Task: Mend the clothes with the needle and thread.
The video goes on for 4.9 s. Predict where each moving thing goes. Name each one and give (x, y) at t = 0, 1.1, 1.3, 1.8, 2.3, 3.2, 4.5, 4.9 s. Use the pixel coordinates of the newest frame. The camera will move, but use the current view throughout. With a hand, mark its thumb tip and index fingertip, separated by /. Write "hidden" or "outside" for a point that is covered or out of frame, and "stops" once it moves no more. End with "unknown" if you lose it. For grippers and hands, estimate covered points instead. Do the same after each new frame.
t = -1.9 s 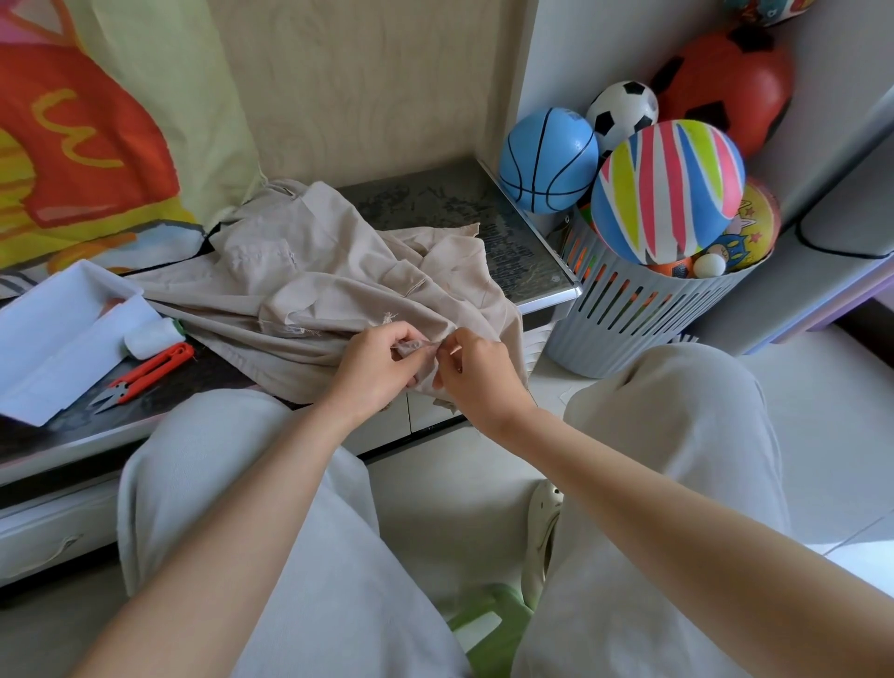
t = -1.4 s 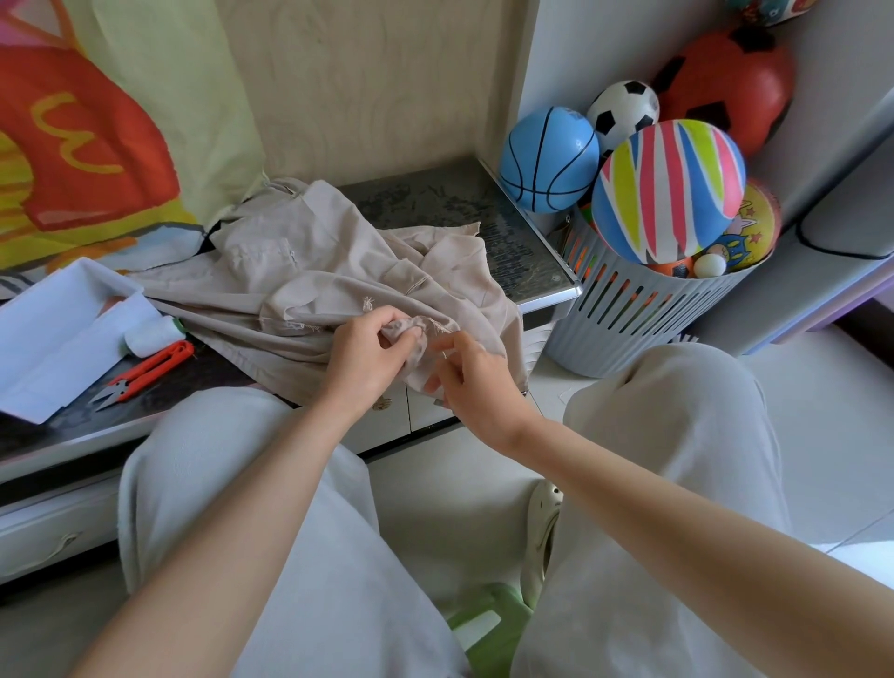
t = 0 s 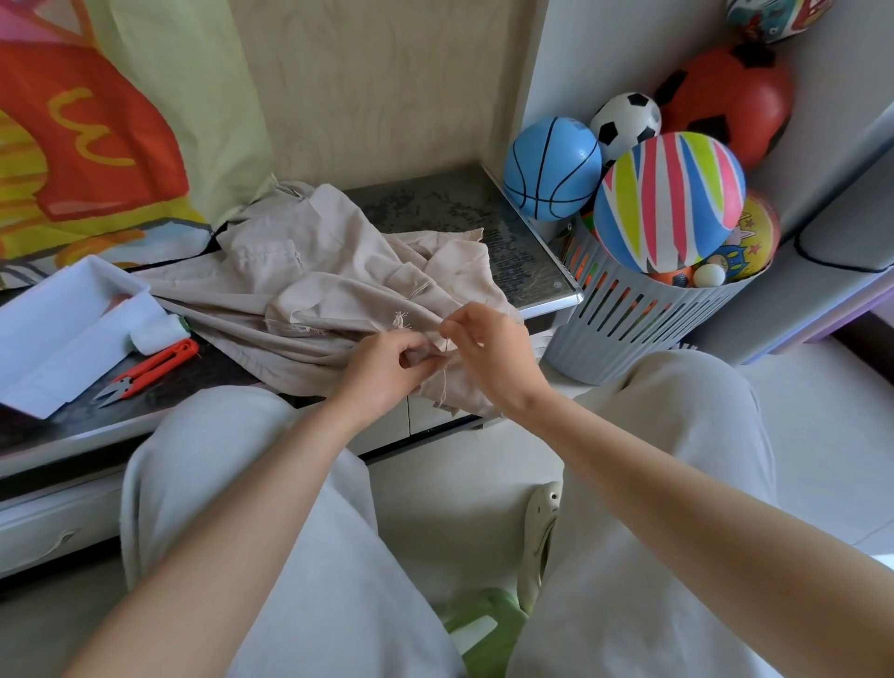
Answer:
sewing needle with thread: (446, 331) (510, 296) (512, 287) (481, 356) (489, 351) (557, 286) (479, 344) (450, 352)
left hand: (445, 359)/(442, 360) (441, 384)/(445, 382) (440, 391)/(440, 389) (449, 386)/(440, 389) (445, 382)/(441, 383) (444, 396)/(430, 395) (418, 362)/(414, 369) (398, 364)/(397, 370)
right hand: (449, 320)/(442, 332) (486, 302)/(486, 323) (493, 281)/(495, 306) (451, 359)/(460, 353) (465, 358)/(475, 379) (523, 268)/(518, 281) (491, 335)/(461, 316) (440, 361)/(434, 365)

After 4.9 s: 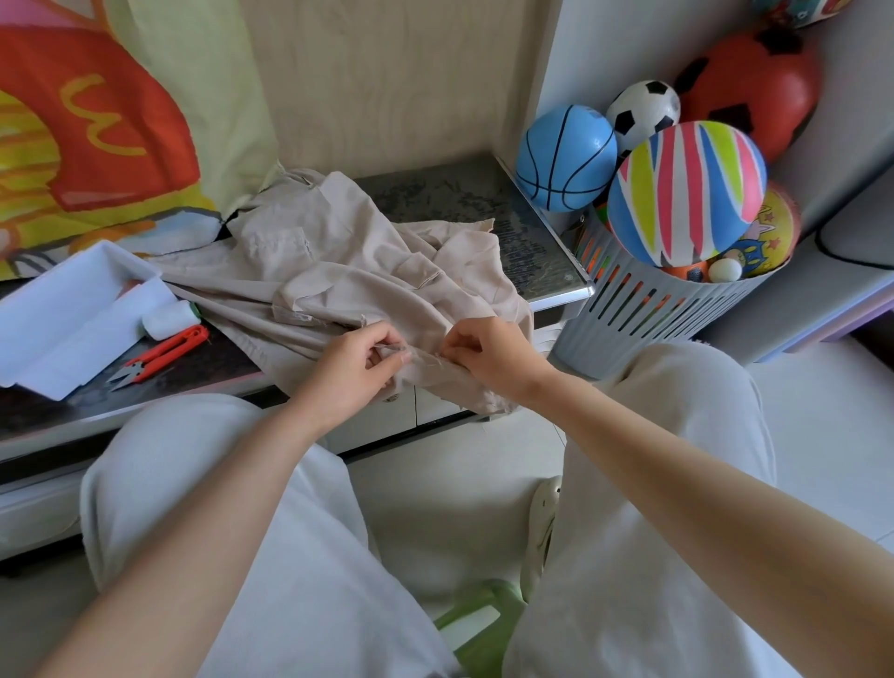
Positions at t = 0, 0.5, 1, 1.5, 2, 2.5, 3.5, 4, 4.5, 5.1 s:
sewing needle with thread: (458, 343) (445, 349) (437, 355) (436, 341) (446, 331) (437, 327) (460, 383) (477, 291) (521, 423) (438, 341)
left hand: (405, 354)/(405, 359) (397, 359)/(399, 365) (412, 362)/(415, 366) (404, 338)/(414, 347) (408, 337)/(417, 344) (413, 339)/(417, 349) (398, 333)/(405, 336) (403, 344)/(406, 349) (396, 331)/(404, 336) (421, 334)/(421, 343)
right hand: (448, 351)/(442, 356) (440, 361)/(431, 370) (433, 363)/(428, 374) (417, 349)/(426, 357) (426, 338)/(427, 344) (427, 330)/(418, 324) (447, 380)/(471, 415) (463, 295)/(457, 340) (531, 436)/(519, 447) (426, 351)/(431, 367)

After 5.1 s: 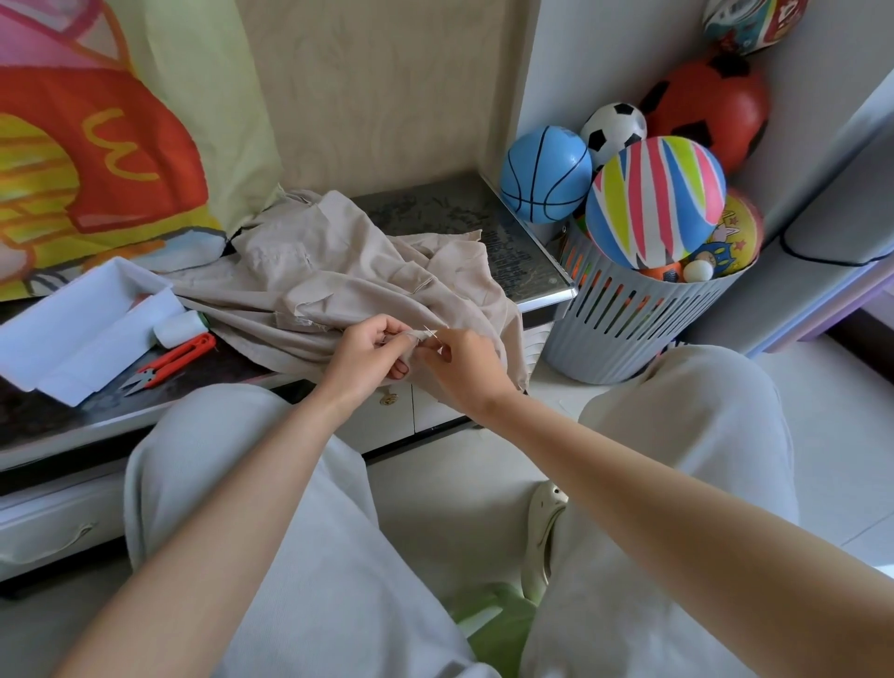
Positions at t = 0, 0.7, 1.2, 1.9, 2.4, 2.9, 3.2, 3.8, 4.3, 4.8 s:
sewing needle with thread: (433, 337) (440, 340) (433, 331) (455, 329) (497, 341) (473, 314) (468, 310) (465, 311) (467, 310) (431, 328)
left hand: (417, 331)/(417, 339) (412, 324)/(411, 336) (417, 325)/(417, 338) (422, 332)/(424, 343) (391, 345)/(385, 347) (368, 311)/(362, 305) (387, 308)/(380, 296) (378, 322)/(375, 325) (379, 323)/(372, 321) (391, 336)/(382, 347)
right hand: (422, 347)/(427, 361) (423, 344)/(443, 370) (410, 353)/(421, 351) (428, 356)/(438, 345) (481, 342)/(489, 352) (458, 318)/(468, 328) (461, 322)/(464, 335) (464, 325)/(464, 338) (460, 319)/(461, 310) (423, 343)/(423, 347)

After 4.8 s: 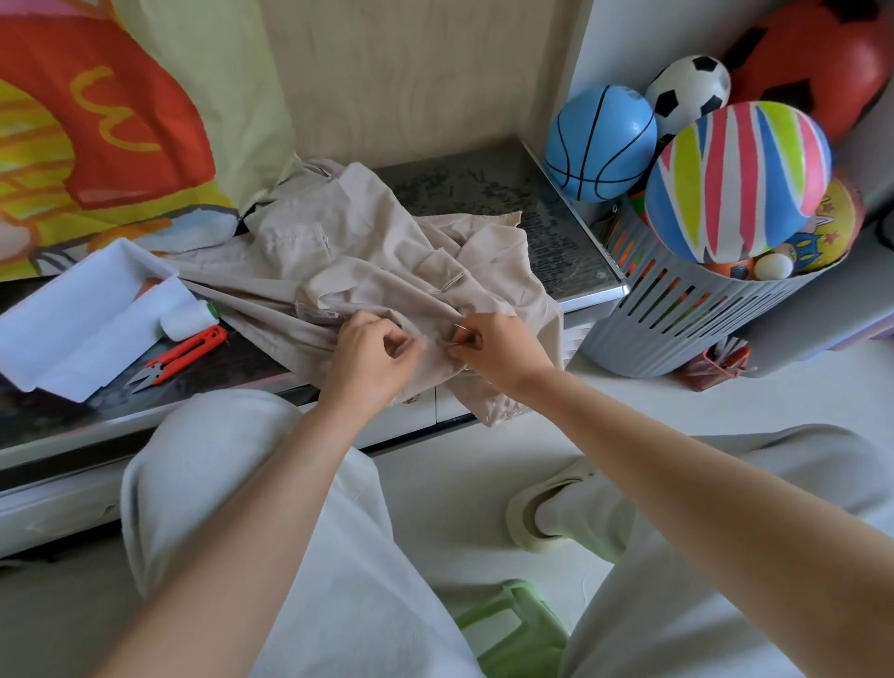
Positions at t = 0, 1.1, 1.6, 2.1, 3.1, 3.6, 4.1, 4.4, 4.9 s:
sewing needle with thread: (461, 328) (441, 325) (450, 328) (452, 320) (448, 335) (462, 352) (479, 336) (479, 336) (479, 436)
left hand: (416, 338)/(406, 350) (405, 321)/(409, 321) (401, 326)/(418, 322) (421, 323)/(426, 314) (436, 333)/(440, 318) (406, 342)/(429, 339) (427, 346)/(420, 362) (432, 336)/(423, 356) (429, 329)/(424, 347)
right hand: (451, 346)/(451, 350) (432, 337)/(433, 336) (436, 328)/(445, 337) (436, 320)/(448, 329) (431, 347)/(441, 359) (439, 366)/(475, 377) (460, 342)/(468, 346) (457, 355)/(465, 359) (467, 445)/(470, 450)

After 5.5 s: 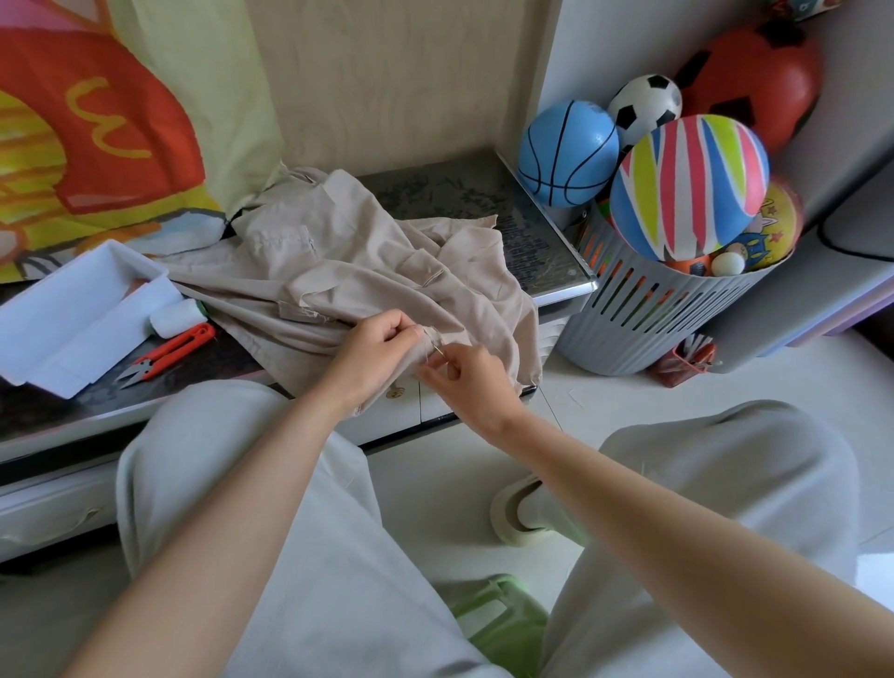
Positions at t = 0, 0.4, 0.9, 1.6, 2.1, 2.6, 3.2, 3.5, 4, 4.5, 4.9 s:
sewing needle with thread: (439, 352) (435, 339) (425, 345) (423, 333) (415, 334) (415, 329) (447, 347) (449, 360) (498, 274) (531, 380) (479, 336)
left hand: (419, 328)/(413, 344) (410, 322)/(407, 335) (403, 321)/(404, 335) (407, 328)/(408, 341) (404, 333)/(401, 338) (410, 328)/(405, 334) (418, 335)/(419, 335) (417, 336)/(425, 336) (402, 342)/(415, 343) (403, 328)/(410, 335) (420, 341)/(429, 348)
right hand: (421, 364)/(432, 374) (459, 347)/(437, 349) (434, 350)/(429, 365) (429, 338)/(428, 353) (423, 341)/(414, 348) (425, 341)/(414, 349) (446, 303)/(442, 352) (420, 329)/(416, 349) (487, 282)/(479, 291) (537, 379)/(521, 391) (448, 344)/(452, 351)

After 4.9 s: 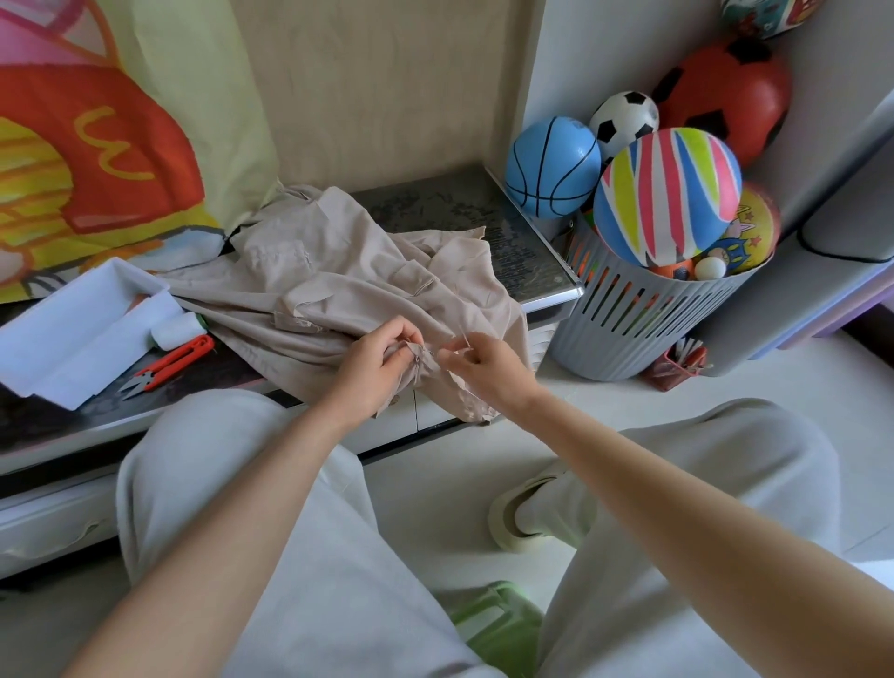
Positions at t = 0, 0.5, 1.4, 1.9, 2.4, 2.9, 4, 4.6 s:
sewing needle with thread: (467, 341) (498, 330) (445, 340) (462, 361) (453, 362) (445, 368) (442, 358) (435, 354)
left hand: (411, 347)/(419, 354) (406, 356)/(413, 361) (419, 368)/(415, 361) (388, 335)/(389, 334) (410, 342)/(409, 333) (405, 338)/(392, 327) (406, 337)/(395, 325) (412, 342)/(403, 332)
right hand: (437, 349)/(442, 356) (485, 330)/(486, 341) (438, 354)/(439, 365) (453, 363)/(456, 375) (448, 359)/(451, 371) (434, 374)/(450, 391) (448, 367)/(437, 375) (427, 365)/(418, 377)

